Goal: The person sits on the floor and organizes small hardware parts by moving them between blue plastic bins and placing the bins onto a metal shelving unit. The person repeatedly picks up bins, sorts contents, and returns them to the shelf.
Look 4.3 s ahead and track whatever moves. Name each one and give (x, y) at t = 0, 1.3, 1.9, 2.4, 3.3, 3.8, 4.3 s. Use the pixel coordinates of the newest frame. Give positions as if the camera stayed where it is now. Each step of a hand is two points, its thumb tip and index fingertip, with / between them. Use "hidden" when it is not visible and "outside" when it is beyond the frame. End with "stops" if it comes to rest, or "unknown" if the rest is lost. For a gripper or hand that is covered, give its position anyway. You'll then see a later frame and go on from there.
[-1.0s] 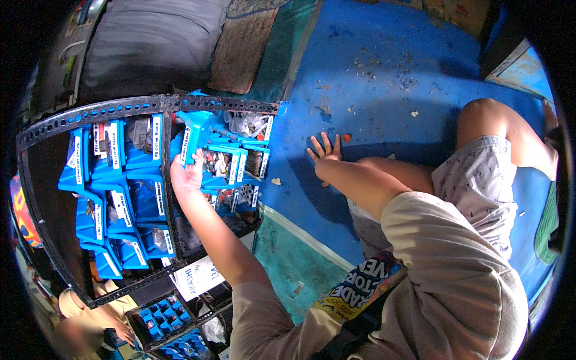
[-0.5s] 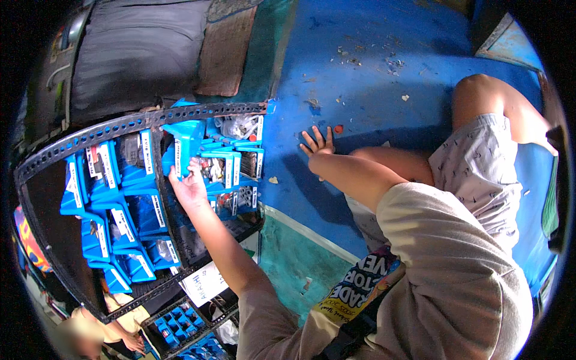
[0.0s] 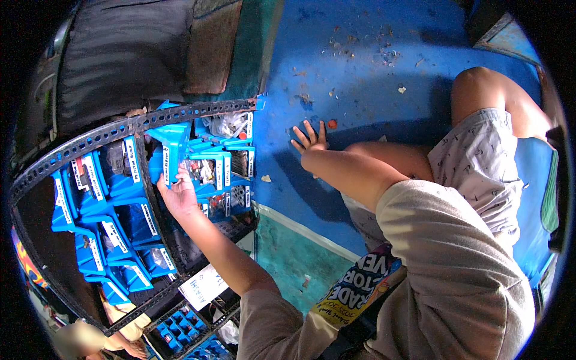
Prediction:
blue bin of small hardware parts: (171, 144) (177, 126) (194, 127) (202, 128) hidden hidden hidden
left hand: (160, 175)/(172, 162) (192, 128)/(189, 119) (214, 133)/(209, 125) (221, 135)/(225, 129) (362, 266)/(346, 270) (359, 260)/(343, 264) (360, 256)/(344, 257)
right hand: (304, 164)/(291, 136) (318, 158)/(296, 133) (318, 169)/(295, 135) (302, 176)/(297, 132) (313, 174)/(301, 157) (343, 318)/(335, 308) (347, 307)/(346, 308)

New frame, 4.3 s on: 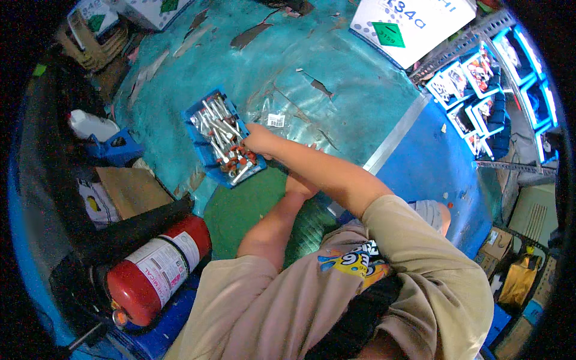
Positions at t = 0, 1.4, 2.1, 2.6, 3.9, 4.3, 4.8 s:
blue bin of long red-capped metal fittings: (223, 139) (421, 143) (417, 144) (455, 147) (494, 101) (490, 97) (486, 93)
left hand: (327, 174)/(324, 153) (399, 147)/(393, 143) (391, 149)/(392, 152) (420, 157)/(426, 137) (380, 161)/(380, 136) stops
right hand: (242, 144)/(237, 140) (421, 161)/(420, 157) (424, 157)/(421, 150) (457, 177)/(457, 164) (511, 110)/(506, 103) (514, 107)/(506, 100) (511, 103)/(503, 102)

